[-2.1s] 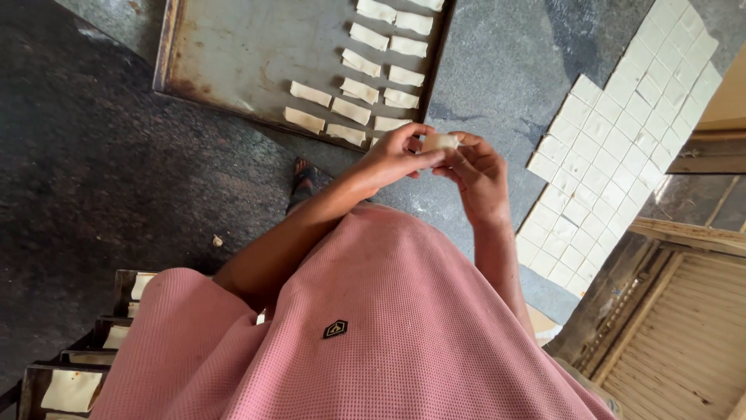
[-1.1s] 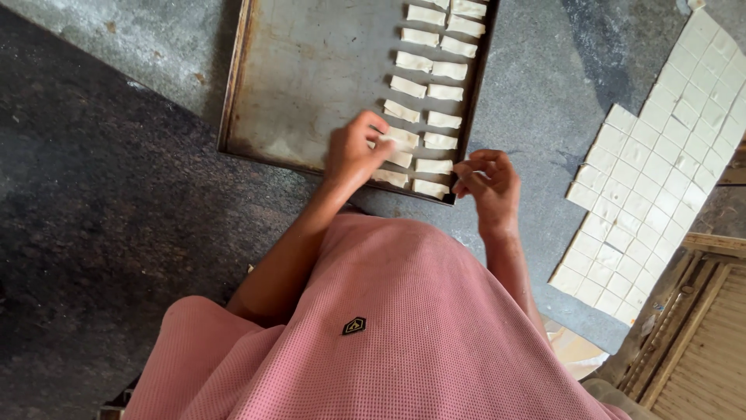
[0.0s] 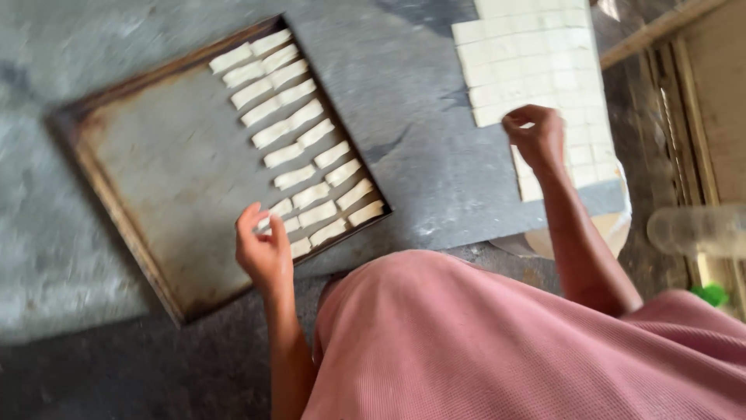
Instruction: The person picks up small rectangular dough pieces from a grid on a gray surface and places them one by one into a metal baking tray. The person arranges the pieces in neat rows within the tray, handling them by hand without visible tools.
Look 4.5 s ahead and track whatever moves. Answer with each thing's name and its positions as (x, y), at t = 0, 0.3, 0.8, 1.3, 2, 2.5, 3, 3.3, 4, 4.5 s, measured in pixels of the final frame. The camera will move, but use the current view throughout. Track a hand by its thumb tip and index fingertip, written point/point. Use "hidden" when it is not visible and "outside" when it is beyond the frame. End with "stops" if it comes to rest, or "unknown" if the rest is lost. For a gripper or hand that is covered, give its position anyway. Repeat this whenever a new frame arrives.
rectangular dough piece: (488, 115) (493, 102) (496, 99) (438, 161) (424, 175) (347, 189) (238, 197) (233, 190) (203, 191) (203, 191)
rectangular dough piece: (485, 96) (485, 96) (485, 96) (485, 96) (485, 96) (485, 96) (485, 96) (485, 96) (485, 96) (414, 49)
left hand: (276, 216)/(259, 206) (335, 199)/(320, 188) (432, 173)/(418, 166) (434, 161)/(432, 152) (418, 174)/(420, 164) (335, 197)/(336, 191) (233, 200)/(224, 193) (217, 196)/(210, 190) (285, 156)/(275, 138) (451, 50)/(431, 35)
right hand: (505, 122)/(508, 120) (483, 118)/(487, 117) (497, 105)/(490, 110) (471, 203)/(450, 183) (437, 167)/(430, 158) (359, 181)/(351, 180) (349, 174)/(340, 172) (376, 178)/(369, 175) (445, 157)/(437, 153) (528, 151)/(519, 144)

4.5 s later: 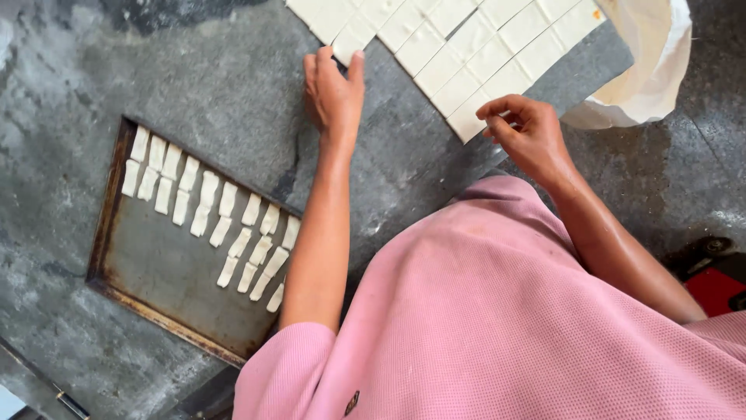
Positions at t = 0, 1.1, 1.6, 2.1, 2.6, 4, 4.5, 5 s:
rectangular dough piece: (349, 45) (384, 183) (325, 246) (299, 266) (220, 281) (197, 313) stops
rectangular dough piece: (328, 24) (328, 24) (328, 24) (328, 24) (328, 24) (328, 24) (291, 80) (351, 216)
left hand: (359, 57)/(333, 54) (333, 225)/(329, 210) (290, 300)/(285, 291) (262, 327)/(245, 313) (198, 305)/(186, 304) (306, 137)/(283, 127) (286, 78)/(267, 80) (337, 210)/(332, 193)
right hand: (494, 120)/(482, 115) (375, 197)/(364, 195) (297, 281)/(292, 276) (266, 307)/(261, 283) (326, 248)/(329, 222) (402, 175)/(404, 165) (452, 148)/(451, 138) (366, 215)/(353, 188)

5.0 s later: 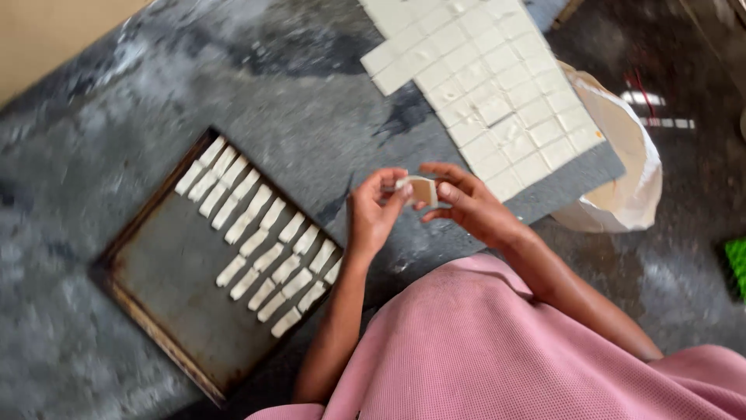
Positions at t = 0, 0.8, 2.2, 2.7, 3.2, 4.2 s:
rectangular dough piece: (420, 190) (270, 275) (206, 284) stops
rectangular dough piece: (392, 77) (392, 77) (392, 77) (392, 77) (408, 77) (338, 300)
left hand: (406, 185)/(402, 173) (248, 299)/(238, 296) (210, 263)/(173, 255) (370, 135)/(350, 120) (374, 84)/(363, 85) (352, 280)/(353, 269)
right hand: (440, 186)/(423, 170) (283, 284)/(280, 277) (363, 243)/(367, 231) (434, 228)/(435, 202) (464, 218)/(455, 193) (376, 261)/(364, 255)

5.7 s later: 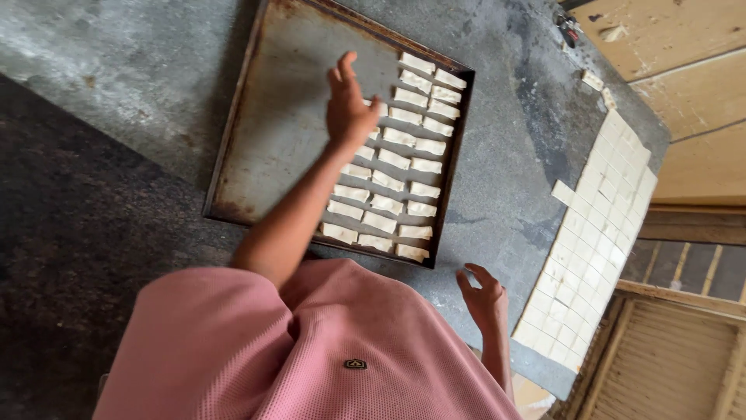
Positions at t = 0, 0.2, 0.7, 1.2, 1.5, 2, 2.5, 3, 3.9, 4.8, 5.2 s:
rectangular dough piece: (563, 192) (563, 192) (563, 192) (561, 161) (554, 176) (544, 184) (590, 180) (459, 238) (355, 49) (333, 44) (353, 45)
left hand: (375, 97)/(360, 62) (445, 145)/(431, 117) (512, 207)/(502, 190) (561, 165)/(553, 157) (562, 168)/(551, 158) (554, 160)/(549, 156) (583, 188)/(595, 174) (458, 237)/(461, 235) (355, 43)/(349, 29) (339, 51)/(329, 28) (499, 158)/(503, 147)
right hand: (459, 275)/(468, 265) (455, 276)/(468, 265) (492, 289)/(491, 275) (489, 308)/(483, 284) (503, 309)/(491, 286) (482, 280)/(475, 266) (502, 279)/(493, 266) (476, 245)/(471, 240) (442, 247)/(460, 231) (423, 244)/(447, 224) (464, 233)/(473, 216)

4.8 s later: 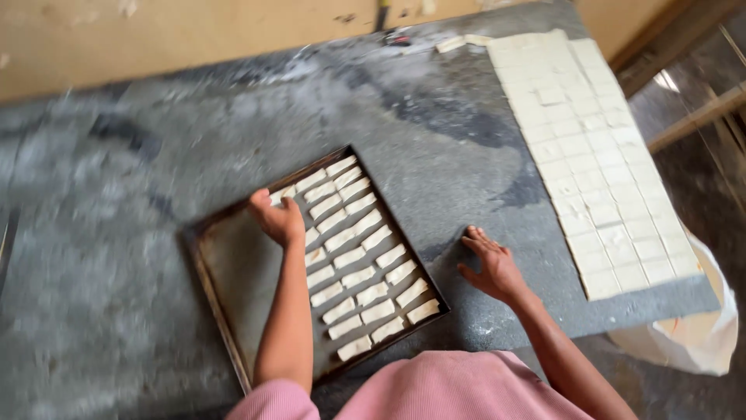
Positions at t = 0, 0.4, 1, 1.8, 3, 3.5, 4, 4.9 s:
rectangular dough piece: (282, 195) (298, 184) stops
rectangular dough piece: (450, 44) (450, 44) (450, 44) (453, 127) (315, 194) (310, 195) (317, 194) (317, 194)
rectangular dough piece: (478, 40) (478, 40) (478, 40) (521, 30) (478, 255) (363, 217) (286, 214) (366, 199)
left hand: (287, 197)/(269, 191) (453, 159)/(447, 149) (469, 20)/(455, 7) (457, 109)/(451, 99) (317, 196)/(312, 193) (290, 200)/(285, 199) (239, 223)/(232, 222) (427, 259)/(420, 242)
right hand: (462, 267)/(466, 236) (481, 233)/(477, 214) (516, 1)/outside (528, 40)/(533, 37) (492, 246)/(492, 234) (376, 213)/(383, 205) (302, 206)/(300, 202) (556, 219)/(560, 211)

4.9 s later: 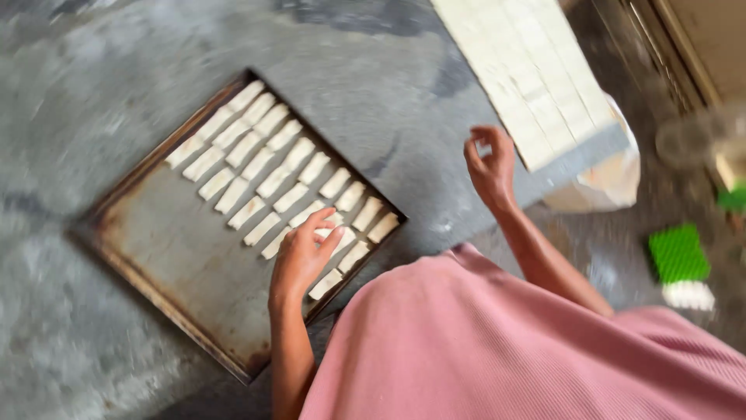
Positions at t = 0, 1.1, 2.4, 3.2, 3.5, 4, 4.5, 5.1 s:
rectangular dough piece: (536, 155) (495, 129) (333, 265) (309, 255) (326, 260) stops
rectangular dough piece: (526, 134) (526, 134) (526, 134) (526, 134) (526, 134) (526, 134) (508, 102) (470, 168)
left hand: (341, 229)/(330, 208) (508, 149)/(500, 146) (348, 263)/(331, 265) (311, 249)/(294, 247) (318, 235)/(296, 220) (561, 96)/(538, 86) (566, 82)/(554, 77) (485, 177)/(478, 176)
right hand: (472, 145)/(475, 135) (558, 116)/(543, 115) (454, 153)/(449, 153) (537, 97)/(536, 94) (603, 82)/(601, 81) (636, 69)/(629, 73) (640, 85)/(633, 88) (505, 157)/(494, 160)

